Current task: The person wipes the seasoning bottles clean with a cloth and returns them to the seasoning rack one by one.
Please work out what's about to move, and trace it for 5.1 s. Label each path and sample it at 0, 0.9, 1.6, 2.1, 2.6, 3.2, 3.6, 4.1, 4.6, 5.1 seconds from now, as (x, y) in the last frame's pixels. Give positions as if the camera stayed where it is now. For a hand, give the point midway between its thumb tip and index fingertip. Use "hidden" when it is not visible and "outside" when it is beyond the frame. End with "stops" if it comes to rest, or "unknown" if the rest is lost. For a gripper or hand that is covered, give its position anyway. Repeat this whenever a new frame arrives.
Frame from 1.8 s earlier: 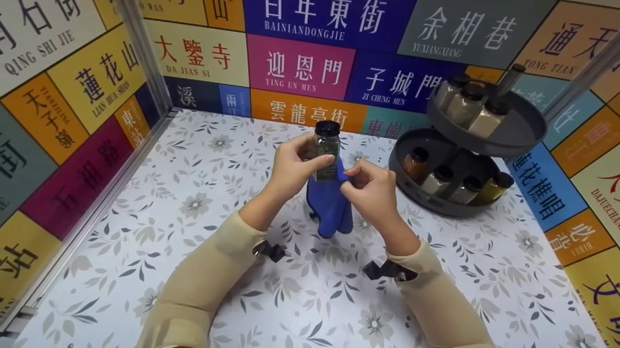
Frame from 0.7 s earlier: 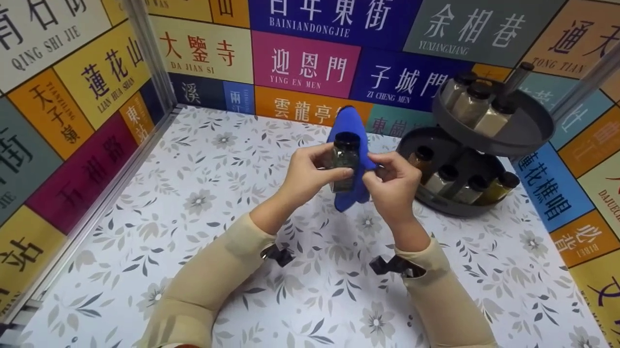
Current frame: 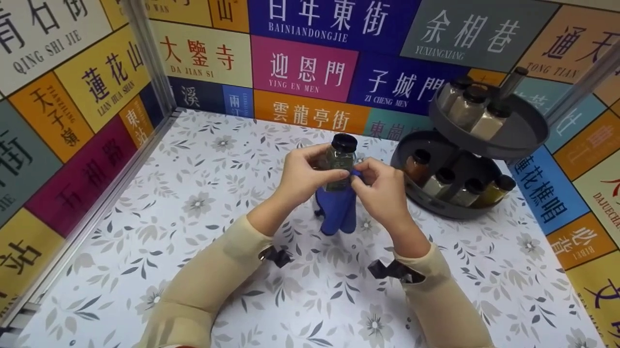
black-capped glass bottle of green herbs: (340, 162) (346, 173) (340, 163) (348, 168) (331, 154) (349, 169) (338, 160) (342, 164) (344, 169) (331, 153)
blue cloth: (336, 205) (353, 136) (350, 182) (358, 129) (353, 162) (364, 137) (352, 174) (352, 195) (361, 156) (336, 190)
left hand: (350, 154) (357, 166) (350, 154) (358, 160) (342, 144) (359, 159) (349, 150) (353, 156) (353, 158) (342, 145)
right hand: (359, 169) (375, 158) (362, 166) (376, 154) (359, 167) (376, 152) (361, 160) (366, 160) (369, 154) (353, 168)

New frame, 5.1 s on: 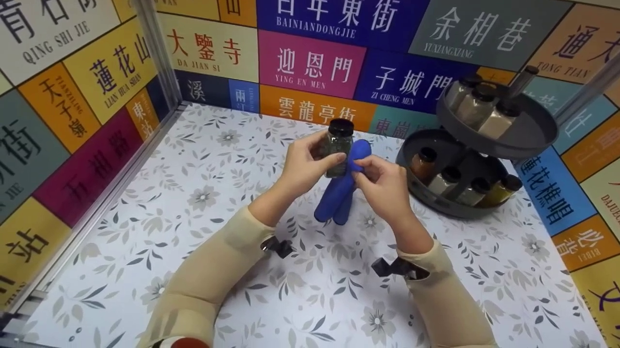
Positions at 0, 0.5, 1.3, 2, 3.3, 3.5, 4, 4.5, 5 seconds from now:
black-capped glass bottle of green herbs: (338, 149) (354, 165) (341, 149) (351, 164) (340, 154) (329, 141) (330, 164) (328, 182) (321, 183)
blue cloth: (342, 187) (372, 155) (338, 201) (368, 157) (345, 187) (333, 193) (394, 164) (380, 162) (386, 160)
left hand: (349, 141) (366, 157) (352, 141) (361, 153) (349, 144) (337, 133) (339, 159) (334, 177) (331, 178)
right hand: (360, 164) (385, 146) (361, 164) (377, 149) (362, 160) (355, 163) (412, 137) (410, 137) (416, 136)

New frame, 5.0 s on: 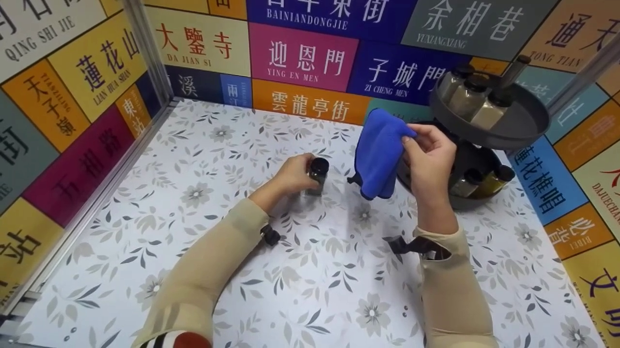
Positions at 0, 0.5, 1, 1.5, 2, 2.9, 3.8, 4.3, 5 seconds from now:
black-capped glass bottle of green herbs: (316, 177) (317, 178) (318, 175) (339, 165) (326, 147) (333, 153) (343, 165) (326, 145) (343, 162)
blue cloth: (380, 153) (375, 155) (369, 157) (356, 161) (335, 184) (344, 174) (361, 168) (331, 185) (354, 188)
left hand: (326, 172) (327, 172) (327, 173) (347, 162) (337, 141) (344, 143) (355, 155) (338, 137) (355, 155)
right hand: (409, 128) (403, 130) (396, 132) (372, 139) (351, 156) (355, 149) (375, 139) (347, 156) (365, 146)

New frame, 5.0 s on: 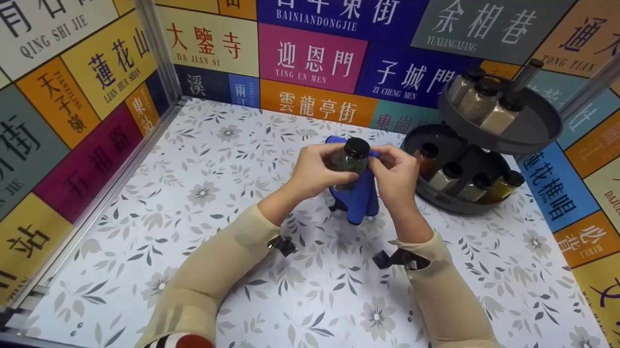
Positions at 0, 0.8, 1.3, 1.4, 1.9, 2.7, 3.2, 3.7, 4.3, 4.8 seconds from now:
black-capped glass bottle of green herbs: (351, 164) (344, 151) (351, 166) (351, 164) (335, 145) (351, 165) (335, 145) (351, 163) (338, 149) (345, 153)
blue cloth: (360, 190) (343, 196) (366, 174) (367, 162) (337, 191) (368, 163) (336, 193) (357, 191) (343, 187) (344, 198)
left hand: (362, 157) (354, 143) (362, 157) (360, 157) (345, 138) (364, 156) (346, 137) (362, 157) (349, 140) (357, 148)
right hand: (373, 149) (364, 156) (379, 144) (378, 144) (353, 159) (380, 143) (354, 161) (372, 151) (360, 155) (362, 157)

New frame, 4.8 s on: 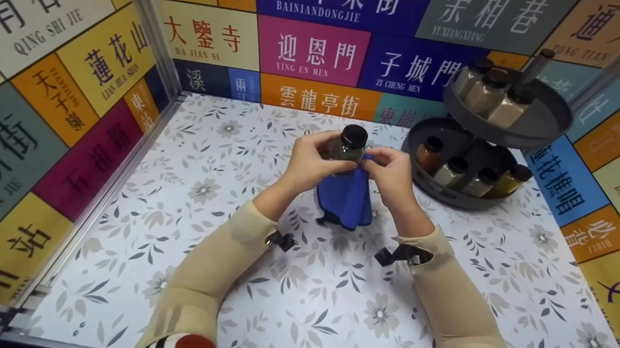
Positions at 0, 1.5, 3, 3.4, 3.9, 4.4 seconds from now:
black-capped glass bottle of green herbs: (348, 150) (335, 165) (326, 173) (321, 172) (345, 154) (345, 151)
blue cloth: (347, 195) (393, 155) (394, 158) (391, 159) (381, 151) (361, 151)
left hand: (360, 144) (347, 161) (334, 165) (330, 169) (354, 153) (357, 143)
right hand: (366, 154) (415, 129) (425, 125) (422, 127) (410, 126) (373, 141)

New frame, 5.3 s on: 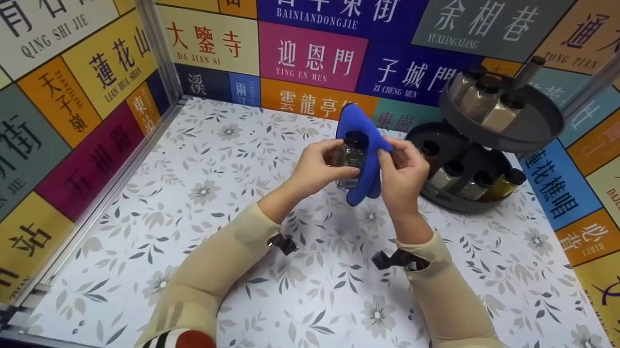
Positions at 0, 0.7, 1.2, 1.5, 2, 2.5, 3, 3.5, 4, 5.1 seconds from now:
black-capped glass bottle of green herbs: (352, 160) (345, 151) (349, 157) (338, 141) (335, 142) (330, 138) (331, 142) (335, 146) (330, 140) (336, 147)
blue cloth: (368, 155) (351, 195) (366, 164) (338, 192) (351, 177) (351, 178) (345, 173) (365, 176) (335, 187) (365, 185)
left hand: (362, 153) (356, 143) (362, 149) (349, 133) (346, 135) (342, 132) (342, 136) (348, 143) (340, 133) (345, 145)
right hand: (383, 139) (365, 154) (378, 144) (360, 155) (373, 146) (376, 146) (370, 147) (385, 143) (363, 152) (380, 145)

